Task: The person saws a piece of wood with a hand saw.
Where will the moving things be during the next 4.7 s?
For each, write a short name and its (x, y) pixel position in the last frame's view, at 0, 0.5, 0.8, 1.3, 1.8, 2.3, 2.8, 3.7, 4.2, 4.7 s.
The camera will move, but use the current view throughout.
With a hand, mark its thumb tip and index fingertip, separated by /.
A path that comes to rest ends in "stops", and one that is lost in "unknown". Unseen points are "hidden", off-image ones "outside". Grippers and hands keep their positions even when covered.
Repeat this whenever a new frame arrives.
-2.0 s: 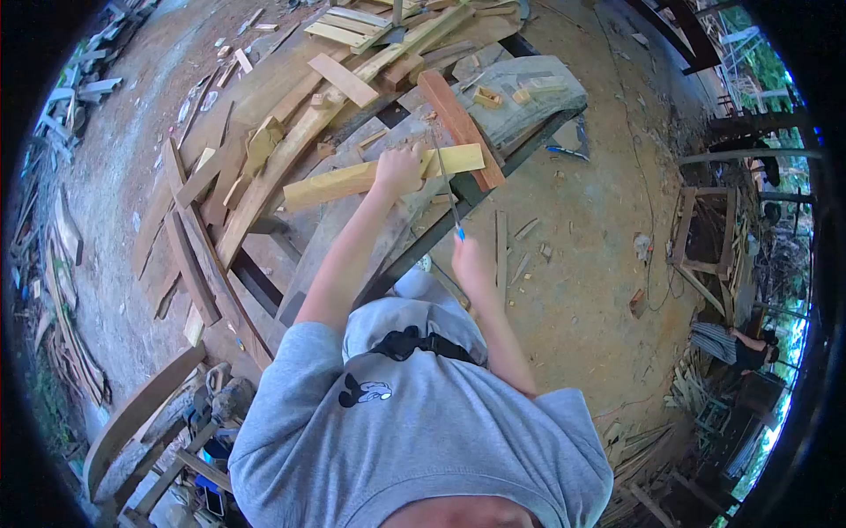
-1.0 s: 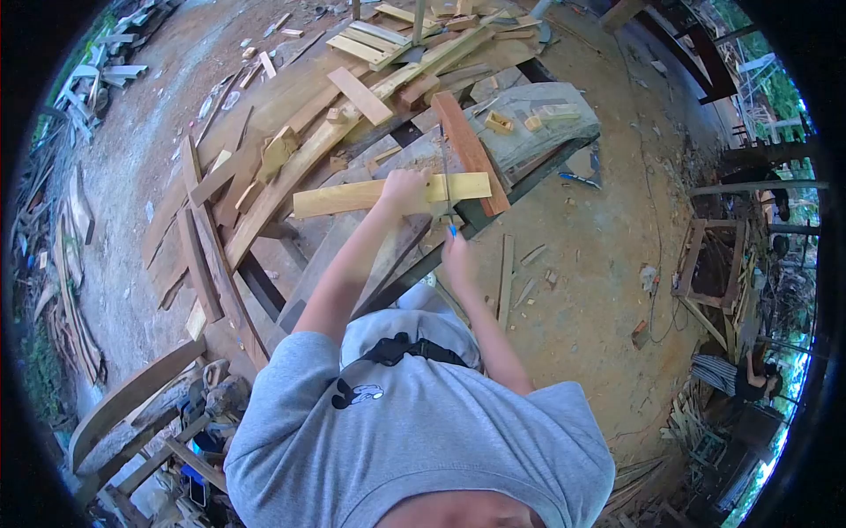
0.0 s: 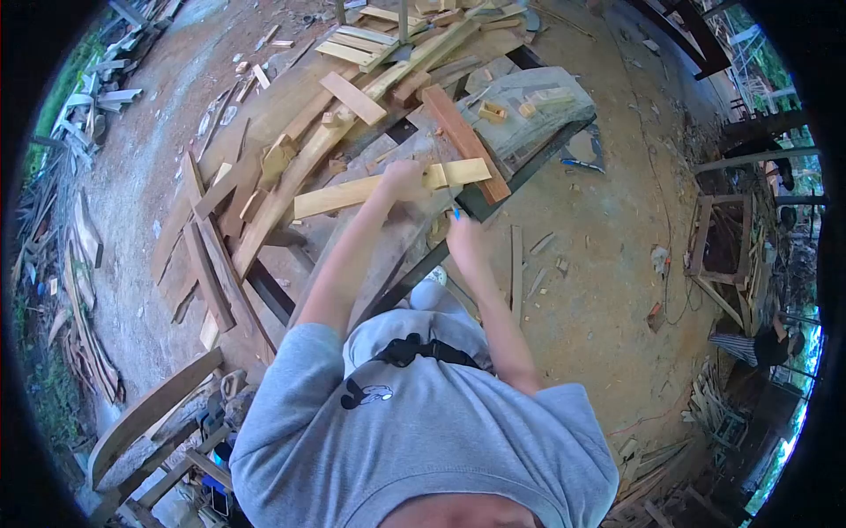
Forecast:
hand saw with blue handle: (447, 181) (450, 189) (451, 192) (454, 210) (458, 217) (460, 224) (461, 228) (442, 169) (445, 174) (449, 196)
right hand: (451, 219)/(454, 233) (453, 225)/(456, 238) (453, 228)/(458, 241) (459, 247)/(464, 262) (462, 253)/(466, 267) (463, 261)/(466, 273) (462, 263)/(467, 275) (448, 201)/(453, 213) (448, 204)/(453, 216) (453, 232)/(457, 246)

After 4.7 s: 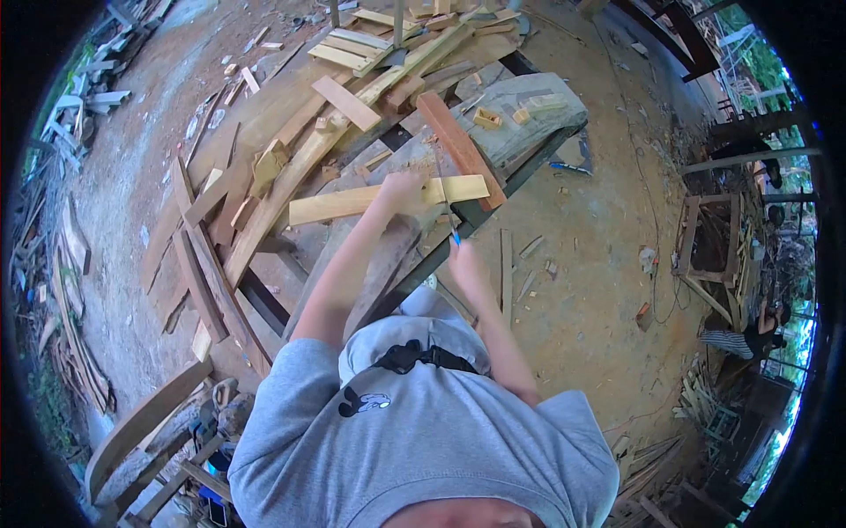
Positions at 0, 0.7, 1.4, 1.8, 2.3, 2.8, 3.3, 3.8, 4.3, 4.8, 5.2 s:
hand saw with blue handle: (447, 205) (440, 170) (460, 227) (444, 191) (441, 179) (445, 196) (442, 188) (461, 236) (459, 238) (451, 213) (439, 177)
right hand: (450, 241)/(454, 254) (448, 201)/(454, 212) (466, 262)/(468, 272) (451, 224)/(453, 233) (449, 211)/(451, 221) (448, 229)/(451, 241) (446, 219)/(449, 229) (467, 270)/(469, 283) (465, 273)/(468, 284) (457, 249)/(461, 263) (447, 208)/(452, 218)

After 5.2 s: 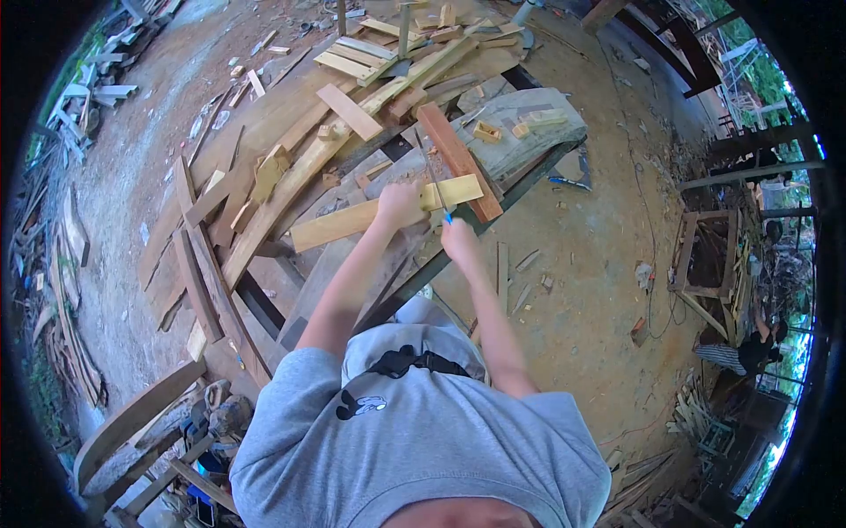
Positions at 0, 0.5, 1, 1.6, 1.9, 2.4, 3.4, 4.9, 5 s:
hand saw with blue handle: (438, 189) (448, 220) (455, 230) (457, 242) (458, 245) (440, 197) (442, 211) (448, 214) (440, 198)
left hand: (424, 213)/(417, 194) (433, 210)/(427, 182) (431, 214)/(420, 193) (429, 214)/(423, 184) (427, 217)/(426, 181) (421, 206)/(425, 181) stops
right hand: (443, 219)/(449, 230) (450, 249)/(451, 261) (457, 267)/(460, 279) (464, 286)/(468, 299) (465, 285)/(469, 298) (443, 230)/(446, 239) (442, 247)/(446, 263) (456, 254)/(459, 265) (445, 240)/(452, 251)

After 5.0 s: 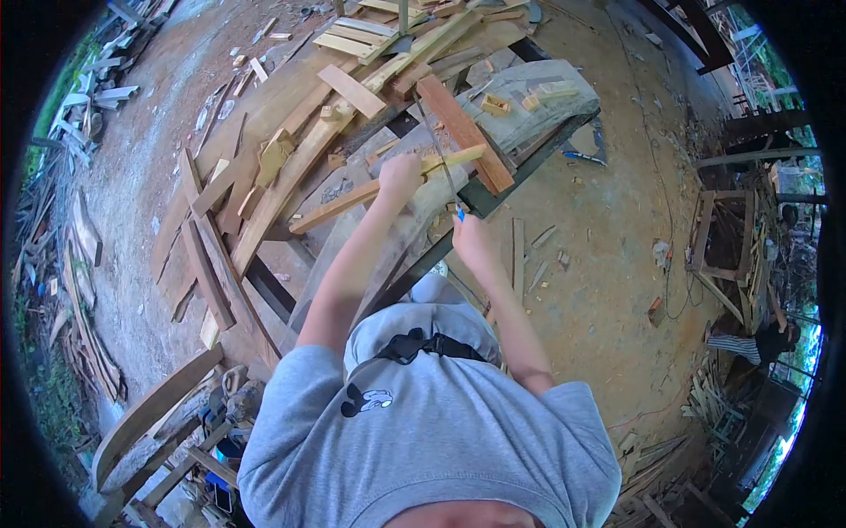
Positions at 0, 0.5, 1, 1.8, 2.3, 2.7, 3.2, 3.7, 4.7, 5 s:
yellow wooden plank: (387, 182) (388, 185) (387, 183) (380, 191) (333, 151) (385, 184) (374, 218) (287, 151) (391, 180) (401, 185)
hand saw with blue handle: (447, 173) (444, 166) (439, 154) (436, 169) (525, 137) (508, 158) (467, 150) (554, 172) (491, 194) (472, 203)
left hand: (422, 180)/(412, 172) (422, 179)/(413, 174) (425, 183)/(412, 177) (410, 194)/(396, 184) (350, 138)/(347, 124) (424, 209)/(399, 195) (420, 222)/(399, 221) (312, 141)/(336, 94) (420, 189)/(419, 188) (434, 183)/(430, 185)
right hand: (454, 216)/(461, 228) (455, 210)/(458, 222) (449, 194)/(455, 205) (444, 205)/(456, 214) (510, 221)/(502, 234) (507, 244)/(499, 252) (486, 235)/(478, 249) (527, 253)/(501, 261) (493, 249)/(492, 254) (483, 244)/(487, 249)

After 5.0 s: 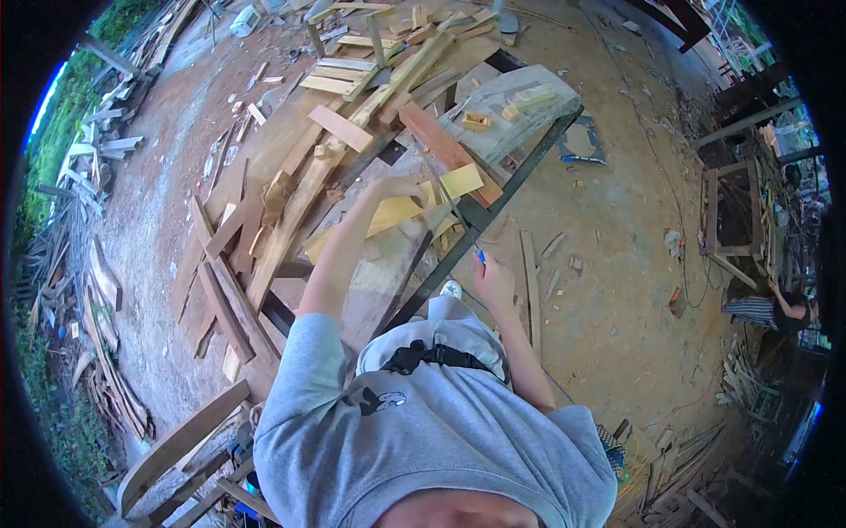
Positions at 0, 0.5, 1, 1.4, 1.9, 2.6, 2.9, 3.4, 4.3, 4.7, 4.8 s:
hand saw with blue handle: (460, 219) (450, 210) (437, 187) (438, 188) (438, 190) (467, 243) (436, 187) (432, 181) (457, 225) (466, 241) (460, 232)
left hand: (424, 205)/(421, 208) (425, 211)/(416, 183) stops
right hand: (475, 257)/(482, 261) (462, 247)/(466, 252) (454, 228)/(459, 235) (452, 224)/(457, 230) (454, 227)/(459, 233) (473, 273)/(479, 280) (454, 226)/(458, 232) (449, 217)/(453, 223) (470, 264)/(474, 270) (476, 277)/(481, 283) (471, 270)/(475, 276)

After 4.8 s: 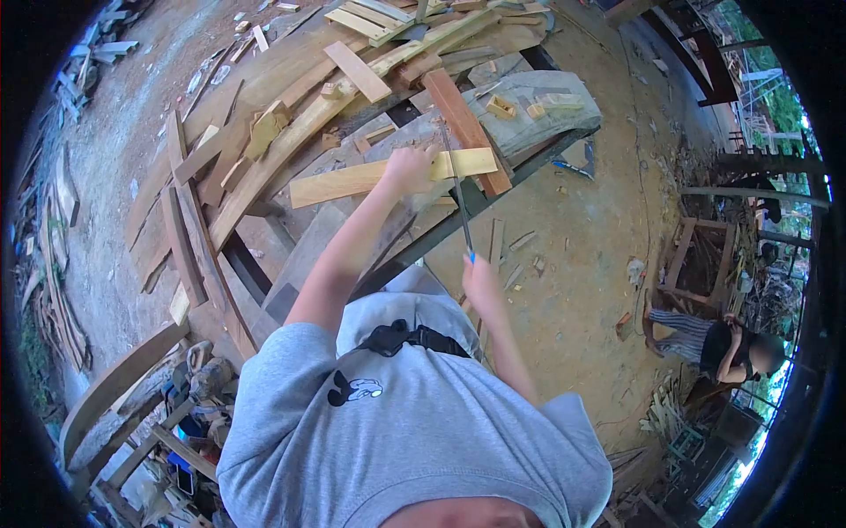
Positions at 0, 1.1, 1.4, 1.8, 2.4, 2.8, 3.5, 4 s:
hand saw with blue handle: (464, 216) (464, 223) (452, 169) (458, 192) (453, 175) (464, 213) (478, 196) (486, 186)
right hand: (467, 258)/(468, 264) (466, 268)/(467, 274) (454, 212)/(457, 219) (458, 237)/(463, 246) (454, 216)/(457, 226) (467, 255)/(470, 266) (504, 227)/(508, 246) (512, 206)/(517, 226)

